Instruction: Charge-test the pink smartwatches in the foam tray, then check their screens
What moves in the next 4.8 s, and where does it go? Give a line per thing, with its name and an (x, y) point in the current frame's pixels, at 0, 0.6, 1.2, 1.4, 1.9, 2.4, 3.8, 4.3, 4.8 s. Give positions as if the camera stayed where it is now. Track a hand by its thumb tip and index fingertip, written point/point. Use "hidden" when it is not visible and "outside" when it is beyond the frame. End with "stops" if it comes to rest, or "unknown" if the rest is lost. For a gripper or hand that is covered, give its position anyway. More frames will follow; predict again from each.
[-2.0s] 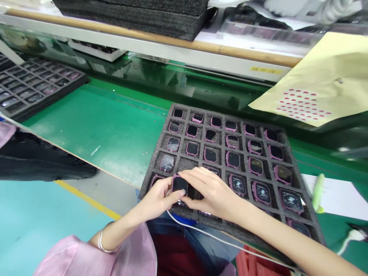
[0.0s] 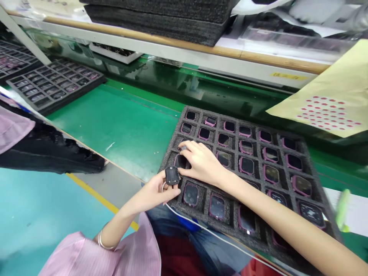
pink smartwatch: (182, 161) (175, 178) (175, 182) (175, 183) (175, 183) (176, 184) (179, 161) stops
pink smartwatch: hidden hidden hidden hidden hidden hidden (169, 198) (172, 197) (182, 190)
left hand: (182, 189)/(178, 184) (183, 182)/(179, 180) (182, 183)/(178, 186) (182, 183)/(179, 185) (183, 184)/(179, 185) (183, 184)/(181, 185) (178, 207)/(175, 199) (181, 202)/(182, 195) (191, 197)/(189, 191)
right hand: (179, 166)/(182, 158) (173, 186)/(171, 169) (171, 193)/(170, 173) (172, 193)/(171, 174) (173, 194)/(172, 175) (172, 194)/(173, 175) (176, 204)/(165, 190) (179, 204)/(172, 185) (189, 198)/(179, 181)

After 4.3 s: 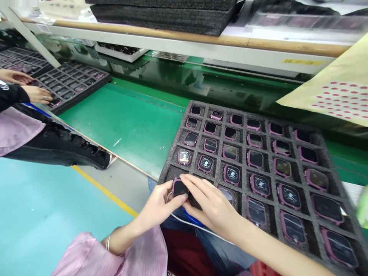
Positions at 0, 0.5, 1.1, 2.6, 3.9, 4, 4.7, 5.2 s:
pink smartwatch: (180, 189) (189, 183) (186, 186) (180, 178) stops
pink smartwatch: hidden hidden hidden (202, 183) (202, 190) (202, 192) (202, 196) (201, 196)
left hand: (189, 193)/(189, 188) (198, 189)/(197, 184) (194, 188)/(195, 187) (182, 201)/(180, 193) (212, 198)/(211, 190) (211, 197)/(210, 194) (210, 198)/(210, 196) (209, 198)/(208, 197)
right hand: (187, 195)/(179, 177) (197, 191)/(186, 174) (191, 191)/(182, 177) (192, 186)/(193, 175) (202, 198)/(197, 181) (201, 199)/(197, 181) (199, 203)/(197, 184) (201, 206)/(196, 184)

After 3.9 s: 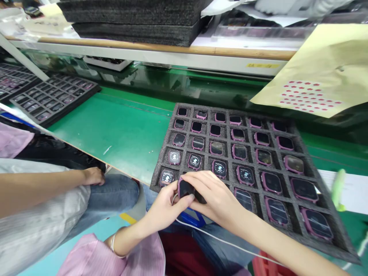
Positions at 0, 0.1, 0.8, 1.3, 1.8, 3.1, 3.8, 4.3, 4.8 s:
pink smartwatch: hidden hidden hidden hidden hidden (222, 192) (208, 201) stops
left hand: (194, 195)/(195, 187) (194, 194)/(194, 192) (193, 195)/(194, 194) (192, 196)/(193, 195) (191, 196)/(193, 195) (215, 221)/(208, 201) (217, 205)/(215, 201) (214, 205)/(213, 202) (214, 206)/(212, 201)
right hand: (185, 196)/(180, 180) (185, 197)/(180, 181) (183, 202)/(180, 183) (185, 204)/(180, 183) (184, 205)/(180, 184) (221, 199)/(218, 186) (210, 208)/(203, 191) (209, 210)/(204, 193) (205, 211)/(202, 191)

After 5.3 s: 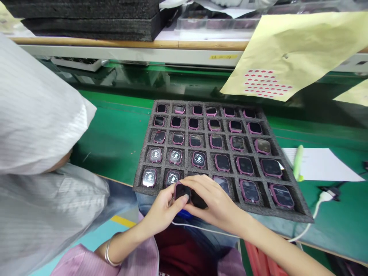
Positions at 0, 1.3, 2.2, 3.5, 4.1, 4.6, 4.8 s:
black charging dock with white cable: hidden (178, 190) (198, 191) hidden hidden hidden (196, 195)
pink smartwatch: (183, 193) (190, 190) (197, 182) stops
pink smartwatch: (221, 186) hidden (227, 187) (198, 195) (198, 195) (200, 196) (212, 195)
left hand: (190, 194)/(192, 191) (194, 205)/(191, 188) (216, 217)/(208, 198) (209, 197)/(206, 194) (208, 199)/(206, 192) (210, 202)/(207, 192) (216, 217)/(209, 197)
right hand: (185, 199)/(180, 184) (192, 200)/(189, 179) (225, 194)/(221, 180) (202, 201)/(196, 185) (201, 203)/(196, 185) (202, 204)/(198, 187) (213, 202)/(211, 184)

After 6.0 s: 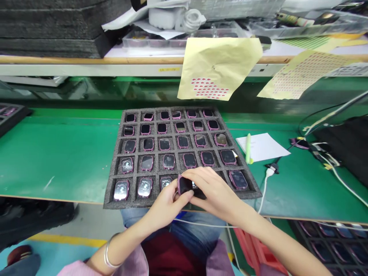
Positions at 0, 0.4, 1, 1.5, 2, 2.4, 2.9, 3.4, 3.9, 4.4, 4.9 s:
pink smartwatch: (186, 186) (185, 187) (184, 188) (185, 189) (186, 190) stops
left hand: (195, 191)/(194, 181) (193, 189)/(195, 186) (192, 189)/(194, 184) (192, 189)/(194, 185) (193, 191)/(194, 185) (192, 192)/(194, 184) (193, 193)/(193, 190) (196, 196)/(193, 193) (196, 196)/(194, 194) (197, 198)/(195, 194) (193, 189)/(191, 194)

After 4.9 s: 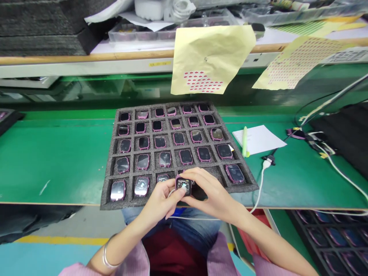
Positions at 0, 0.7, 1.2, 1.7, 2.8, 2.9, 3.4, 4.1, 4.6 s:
pink smartwatch: (183, 187) (218, 174) (217, 177) stops
pink smartwatch: (235, 173) (235, 173) (237, 174) (237, 175) (185, 185) (185, 185) (185, 186) (237, 176) (238, 187)
left hand: (188, 186)/(187, 190) (196, 191)/(194, 192) (199, 192)/(196, 184) (197, 195)/(194, 188) (193, 187)/(195, 187) (192, 187)/(194, 187) (191, 187)/(193, 186) (201, 199)/(201, 190) outside/(268, 220)
right hand: (183, 194)/(179, 178) (213, 185)/(211, 170) (235, 178)/(228, 161) (234, 179)/(228, 167) (185, 192)/(183, 176) (185, 192)/(182, 176) (183, 194)/(181, 176) (237, 185)/(231, 169) (245, 217)/(228, 213)

